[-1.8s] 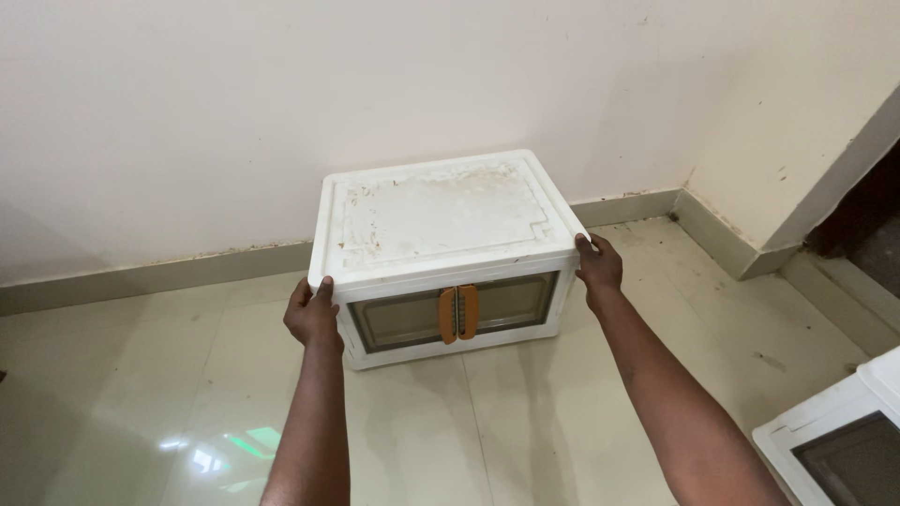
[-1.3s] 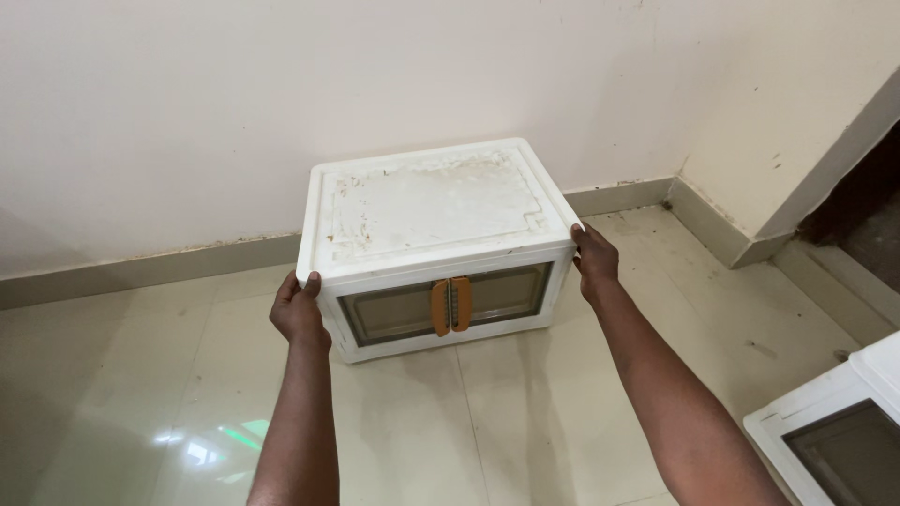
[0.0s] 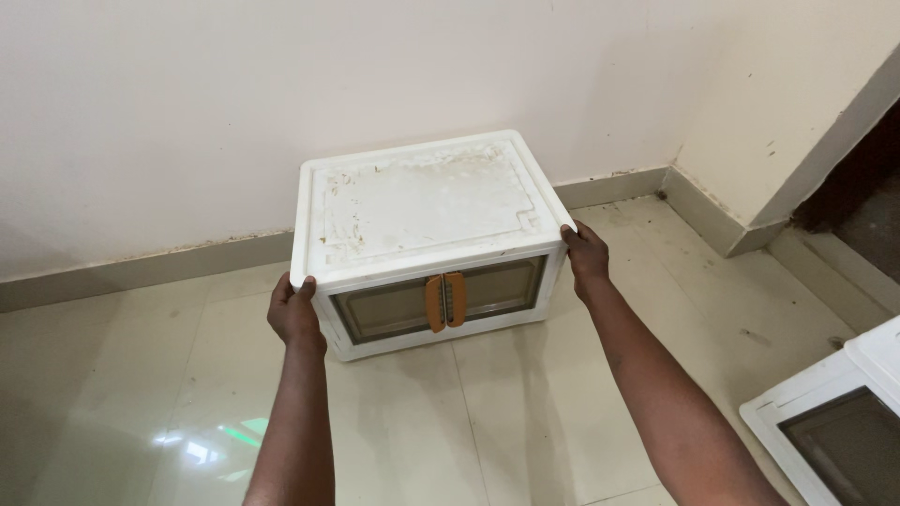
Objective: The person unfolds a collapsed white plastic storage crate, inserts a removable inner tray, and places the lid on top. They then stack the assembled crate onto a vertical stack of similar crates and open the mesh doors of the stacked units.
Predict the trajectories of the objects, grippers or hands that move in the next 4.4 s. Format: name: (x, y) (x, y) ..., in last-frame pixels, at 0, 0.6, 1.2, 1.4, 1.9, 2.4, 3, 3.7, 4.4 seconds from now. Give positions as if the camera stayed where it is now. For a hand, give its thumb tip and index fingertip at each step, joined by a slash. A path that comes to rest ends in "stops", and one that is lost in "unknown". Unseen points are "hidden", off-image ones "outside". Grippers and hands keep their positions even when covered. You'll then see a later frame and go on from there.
white plastic storage crate with lid: (432, 247) (436, 252) (453, 245) (450, 245) (449, 242) (451, 246) (450, 244) (455, 251) (452, 243)
left hand: (310, 281)/(294, 272) (292, 289)/(296, 282) (333, 258)/(316, 241) (332, 259)/(319, 241) (328, 254)/(317, 236) (338, 253)/(319, 232) (324, 254)/(314, 236) (329, 270)/(314, 261) (324, 269)/(323, 258)
right hand: (563, 228)/(562, 219) (572, 232)/(575, 225) (566, 221)/(582, 199) (566, 223)/(578, 197) (572, 213)/(574, 193) (570, 218)/(575, 196) (572, 212)/(573, 190) (575, 227)/(571, 220) (573, 227)/(571, 214)

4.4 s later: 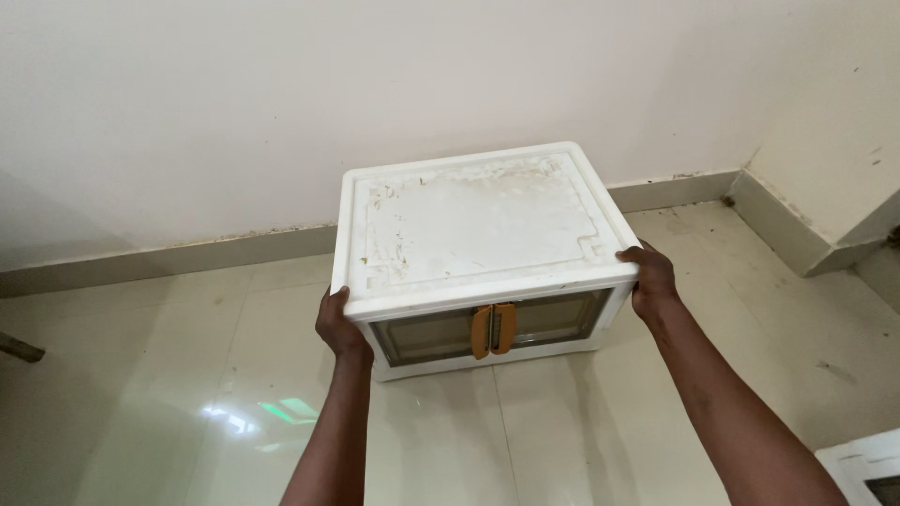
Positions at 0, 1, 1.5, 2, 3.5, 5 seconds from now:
white plastic storage crate with lid: (484, 267) (644, 123) outside hidden hidden hidden
left hand: (344, 293)/(344, 279) (303, 154)/(314, 124) outside unknown
right hand: (621, 253)/(617, 238) outside outside unknown

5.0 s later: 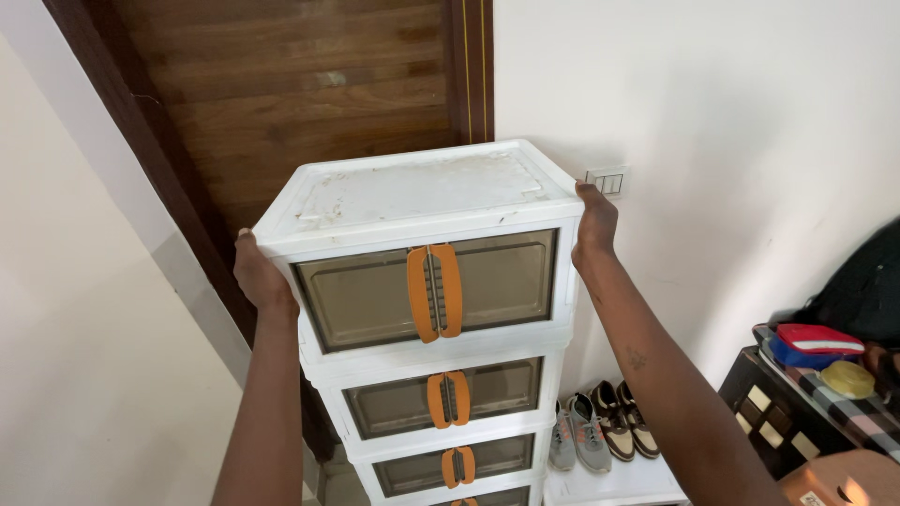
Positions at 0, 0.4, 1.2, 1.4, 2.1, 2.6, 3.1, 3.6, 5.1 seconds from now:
white plastic storage crate with lid: (425, 247) (423, 255) (417, 261) (415, 258) (419, 256) (419, 268) stops
left hand: (241, 229)/(266, 221) (294, 279)/(284, 272) (327, 336)/(293, 326) (328, 333)/(287, 326) (333, 336)/(295, 341) (333, 344)/(296, 347) (334, 344)/(300, 347) (324, 332)/(269, 336) (281, 245)/(253, 240)
right hand: (581, 183)/(572, 182) (580, 200)/(566, 199) (518, 306)/(560, 273) (519, 307)/(555, 285) (520, 307)/(552, 297) (522, 313)/(554, 304) (522, 312)/(552, 305) (550, 285)/(569, 269) (579, 205)/(576, 196)

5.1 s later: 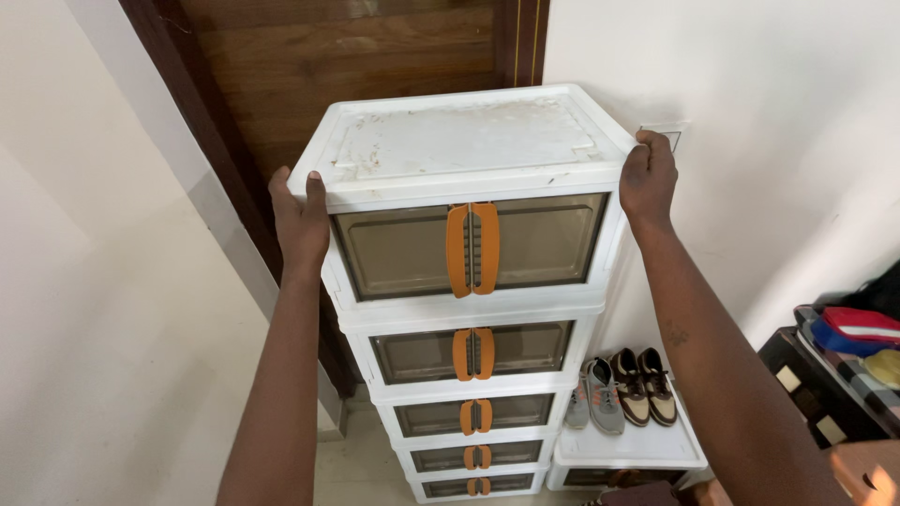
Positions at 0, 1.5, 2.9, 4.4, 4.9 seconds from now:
tinted crate door with orange handle: (402, 253) (404, 252) (307, 307) (330, 308) (330, 308)
tinted crate door with orange handle: (539, 242) (563, 238) (625, 274) (633, 282) (633, 282)
left hand: (314, 175)/(283, 167) (464, 265)/(463, 259) (298, 324)/(273, 299) (463, 354)/(446, 336) (469, 363)/(459, 341)
right hand: (643, 146)/(639, 135) (529, 258)/(533, 243) (634, 298)/(634, 273) (488, 353)/(503, 328) (483, 356)/(487, 338)

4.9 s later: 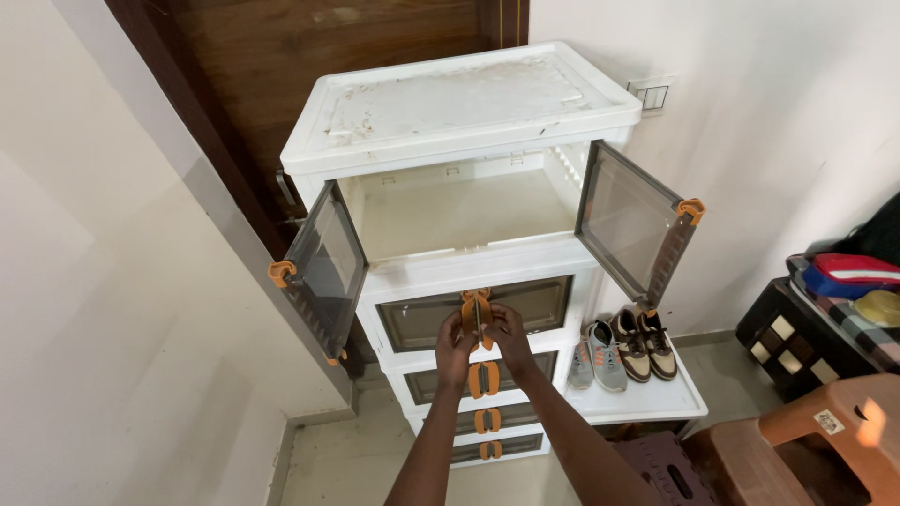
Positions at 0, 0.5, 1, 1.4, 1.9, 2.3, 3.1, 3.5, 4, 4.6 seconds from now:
tinted crate door with orange handle: (423, 322) (411, 336) (384, 353) (370, 369) (363, 377) (359, 380) (371, 372) stops
tinted crate door with orange handle: (529, 306) (529, 315) (535, 323) (554, 337) (586, 338) (583, 334) (591, 334) stops
left hand: (472, 332)/(461, 311) (458, 355)/(442, 331) (414, 378)/(401, 356) (388, 381)/(366, 375) (356, 380)/(337, 379) (359, 382)/(322, 390) (417, 435)/(402, 429) (452, 449)/(435, 436) (465, 426)/(441, 411) (479, 405)/(458, 386)
right hand: (486, 324)/(489, 307) (500, 335)/(499, 321) (521, 351)/(522, 331) (542, 353)/(556, 344) (599, 337)/(623, 335) (602, 340)/(627, 345) (586, 398)/(590, 393) (556, 419)/(560, 406) (520, 408)/(524, 395) (479, 394)/(489, 378)

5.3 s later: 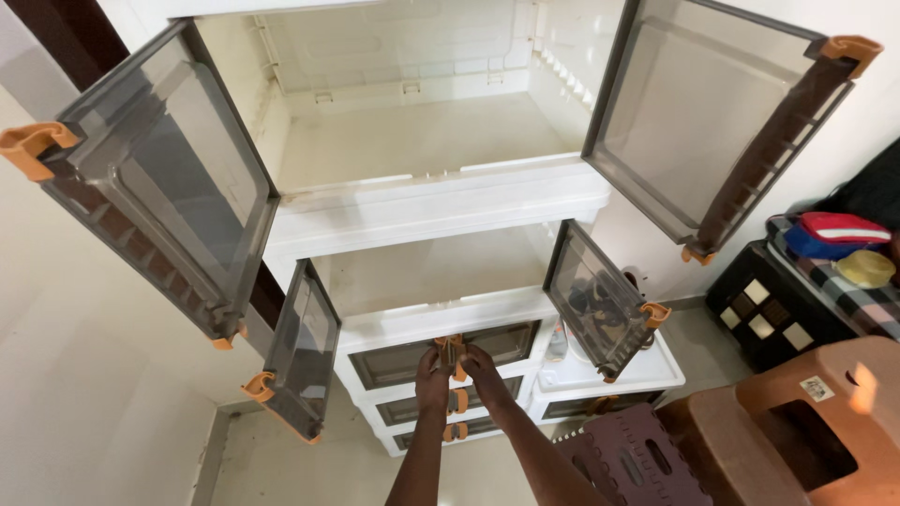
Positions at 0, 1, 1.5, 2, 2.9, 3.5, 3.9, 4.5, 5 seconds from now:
tinted crate door with orange handle: (169, 183) (169, 183) (169, 183) (169, 183) (169, 183) (169, 183) (169, 183) (239, 186) (231, 147)
tinted crate door with orange handle: (710, 119) (710, 119) (710, 119) (710, 119) (710, 119) (710, 119) (710, 119) (728, 106) (681, 98)
tinted crate door with orange handle: (394, 364) (383, 363) (368, 373) (357, 390) (371, 448) stops
tinted crate door with orange handle: (499, 344) (502, 345) (522, 351) (534, 356) (584, 410) stops
left hand: (452, 362)/(440, 347) (431, 395)/(419, 376) (404, 408)/(385, 407) (353, 414)/(349, 421) (303, 429)/(312, 416) (147, 330)/(163, 292) (176, 265)/(175, 228) (230, 225)/(205, 194) (229, 200)/(210, 167)
right hand: (463, 356)/(458, 346) (475, 380)/(480, 369) (514, 377)/(530, 375) (546, 370)/(560, 379) (593, 361)/(583, 354) (681, 276)/(654, 242) (806, 240)/(764, 199) (822, 204)/(806, 166) (755, 154)/(806, 98)

